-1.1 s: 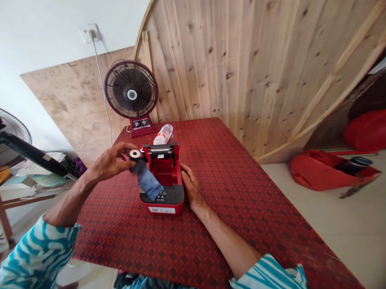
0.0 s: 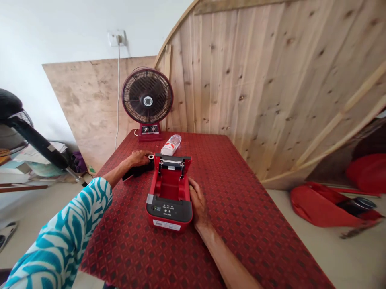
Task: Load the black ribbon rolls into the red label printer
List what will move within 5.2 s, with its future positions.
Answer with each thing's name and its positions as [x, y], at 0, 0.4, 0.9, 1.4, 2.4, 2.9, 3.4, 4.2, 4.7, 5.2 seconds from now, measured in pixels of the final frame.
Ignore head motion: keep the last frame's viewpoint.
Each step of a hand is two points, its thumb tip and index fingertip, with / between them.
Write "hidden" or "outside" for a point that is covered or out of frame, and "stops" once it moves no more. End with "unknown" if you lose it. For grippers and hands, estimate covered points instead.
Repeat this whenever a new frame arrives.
black ribbon roll: [151, 161] [138, 154] [171, 186] [167, 185] [169, 191] stops
left hand: [149, 161]/[153, 158] [139, 155]/[137, 151] [171, 193]/[174, 182] [171, 190]/[172, 186] [167, 219]/[173, 216] [162, 221]/[173, 218] [152, 187]/[154, 175] [152, 195]/[157, 174] [151, 199]/[157, 174] [150, 199]/[155, 175]
right hand: [190, 186]/[186, 177] [190, 185]/[185, 177] [189, 185]/[185, 176] [189, 185]/[185, 176] [190, 184]/[186, 176] [198, 167]/[184, 168] [188, 186]/[185, 179] unknown

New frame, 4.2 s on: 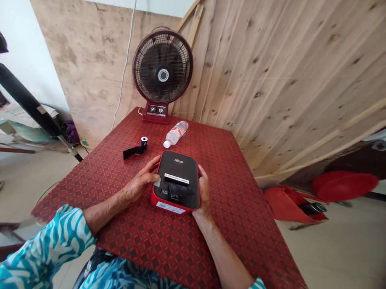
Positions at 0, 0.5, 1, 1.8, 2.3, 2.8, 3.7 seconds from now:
black ribbon roll: [175, 176] [175, 176] [175, 176] [175, 176] [174, 171] [173, 155] [155, 141]
left hand: [158, 177]/[163, 157] [156, 181]/[164, 157] [155, 180]/[161, 158] [173, 174]/[179, 174] [174, 177]/[177, 176] [170, 161]/[176, 152] [156, 137]/[155, 132]

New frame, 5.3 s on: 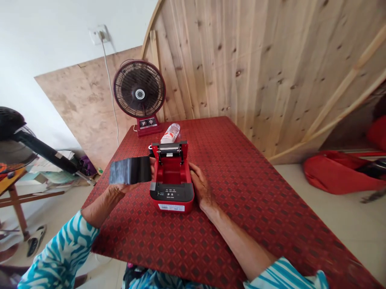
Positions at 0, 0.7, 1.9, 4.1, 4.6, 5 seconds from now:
black ribbon roll: hidden [145, 188] [168, 176] hidden hidden [170, 177]

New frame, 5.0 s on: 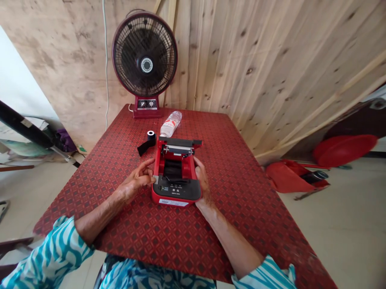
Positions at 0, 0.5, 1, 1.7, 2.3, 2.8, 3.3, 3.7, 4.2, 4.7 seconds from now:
black ribbon roll: [173, 171] [173, 171] [170, 167] [131, 141] [117, 131] [140, 134] stops
black ribbon roll: [151, 138] [151, 138] [151, 138] [151, 138] [151, 138] [151, 138] [151, 137] [141, 134] [181, 168] [170, 167]
left hand: [154, 179]/[156, 160] [163, 167]/[166, 160] [172, 169]/[176, 169] [137, 146]/[131, 137] [121, 133]/[120, 125] [138, 135]/[143, 129] [148, 138]/[153, 133] [141, 137]/[140, 133] [178, 174]/[180, 165] [174, 169]/[173, 166]

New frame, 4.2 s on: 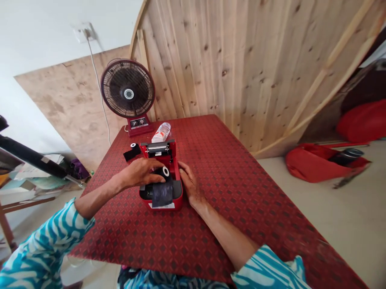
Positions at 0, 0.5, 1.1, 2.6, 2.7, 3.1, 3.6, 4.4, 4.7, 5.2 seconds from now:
left hand: [163, 179]/[166, 171] [165, 176]/[164, 174] [161, 181]/[162, 183] [160, 202]/[164, 198] [159, 202]/[163, 199] [146, 171]/[146, 160] [143, 171]/[146, 162] [136, 170]/[141, 163] [144, 184]/[147, 166] [144, 183]/[147, 166]
right hand: [180, 169]/[176, 162] [181, 169]/[176, 161] [181, 169]/[176, 162] [177, 162]/[171, 165] [177, 165]/[172, 167] [178, 168]/[174, 162] [185, 171]/[181, 161] stops

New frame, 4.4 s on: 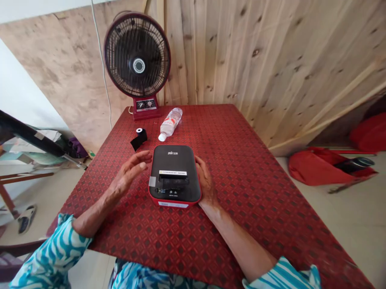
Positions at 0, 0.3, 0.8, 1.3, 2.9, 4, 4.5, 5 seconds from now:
black ribbon roll: [172, 171] [172, 171] [172, 171] [172, 171] [172, 171] [172, 171] [170, 169] [155, 147]
left hand: [143, 162]/[148, 153] [152, 180]/[156, 157] [152, 179]/[155, 157] [165, 187]/[168, 185] [153, 180]/[155, 158] [159, 172]/[165, 159] [171, 173]/[177, 174] [152, 157]/[160, 136]

